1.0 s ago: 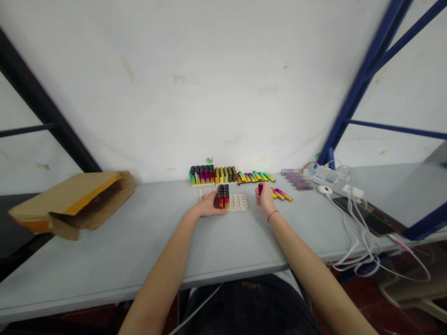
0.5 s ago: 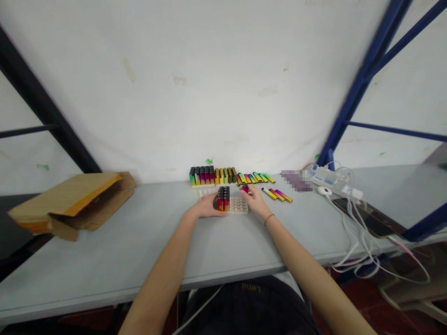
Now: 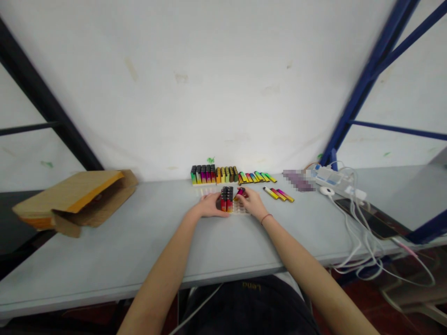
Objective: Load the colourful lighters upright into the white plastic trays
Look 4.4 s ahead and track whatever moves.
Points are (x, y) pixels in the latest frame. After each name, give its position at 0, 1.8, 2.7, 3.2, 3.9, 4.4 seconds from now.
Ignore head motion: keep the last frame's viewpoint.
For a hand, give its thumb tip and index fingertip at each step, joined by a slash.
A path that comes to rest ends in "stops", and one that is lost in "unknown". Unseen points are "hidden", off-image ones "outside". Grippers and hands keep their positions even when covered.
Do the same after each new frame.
yellow gold lighter: (271, 194) (258, 190) (256, 191) (254, 191) (240, 193) (237, 195)
right hand: (237, 195)/(235, 191) (257, 176)/(254, 187) unknown

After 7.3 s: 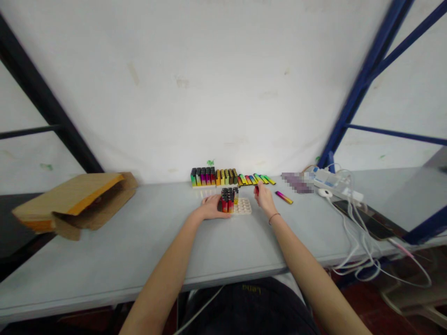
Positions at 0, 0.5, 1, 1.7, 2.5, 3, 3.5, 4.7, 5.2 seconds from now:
red and yellow lighter: (257, 192) (243, 194) (237, 198) (236, 200) (236, 200) (236, 200) (236, 200) hidden hidden
purple and yellow lighter: (284, 197) (284, 197) (284, 197) (283, 197) (260, 190) (264, 191) hidden (238, 201) (237, 202)
right hand: (258, 182)/(255, 193) (242, 192)/(241, 193) (237, 199)/(238, 196) (272, 190)/(272, 187) (254, 186)/(253, 188) (267, 179)/(262, 193) unknown

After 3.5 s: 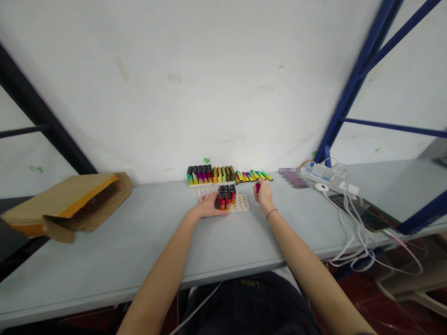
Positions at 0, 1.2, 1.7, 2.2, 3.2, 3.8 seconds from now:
green and yellow lighter: (267, 176) (267, 176) (262, 175) (268, 178) (256, 185) (258, 185)
green and yellow lighter: (262, 175) (262, 175) (262, 175) (261, 177) (250, 187) (255, 187)
green and yellow lighter: hidden hidden hidden (256, 179) (240, 189) (240, 188)

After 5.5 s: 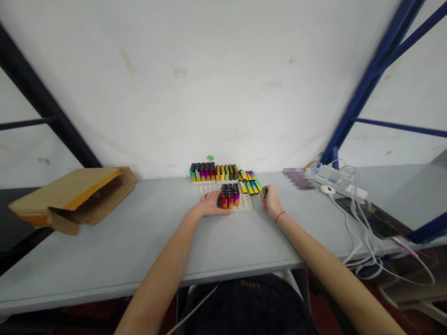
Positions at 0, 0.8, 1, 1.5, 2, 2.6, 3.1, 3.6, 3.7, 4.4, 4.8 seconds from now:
green and yellow lighter: hidden (260, 191) (256, 189) (241, 198) (239, 200) stops
green and yellow lighter: (258, 186) (258, 186) (258, 186) (258, 186) (258, 186) (260, 186) (269, 190) (275, 187) (272, 186) (263, 191) (263, 191)

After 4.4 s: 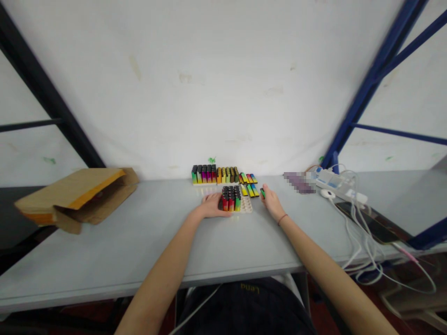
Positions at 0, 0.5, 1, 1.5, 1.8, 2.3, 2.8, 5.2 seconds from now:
green and yellow lighter: (263, 194) (264, 194) (267, 194) (249, 181) (244, 190) (244, 192) stops
right hand: (263, 184)/(263, 199) (261, 188)/(262, 198) (267, 187)/(265, 198) (245, 183)/(248, 185) (243, 191)/(244, 191) (244, 194)/(242, 194) (258, 190)/(261, 194) unknown

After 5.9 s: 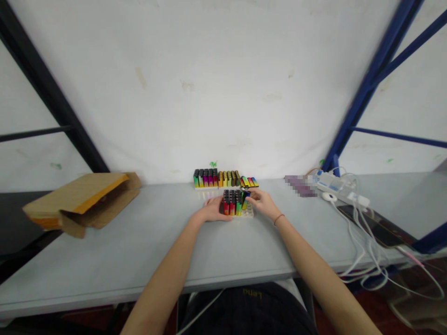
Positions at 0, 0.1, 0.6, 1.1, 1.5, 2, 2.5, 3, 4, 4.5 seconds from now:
green and yellow lighter: hidden hidden hidden hidden (250, 192) (256, 194) (255, 199) (263, 191) hidden hidden
right hand: (245, 198)/(245, 192) (246, 197)/(245, 192) (245, 198)/(245, 192) (245, 198)/(245, 192) (248, 196)/(248, 192) (255, 198)/(258, 198) (253, 199)/(255, 200) (260, 195)/(259, 192) unknown

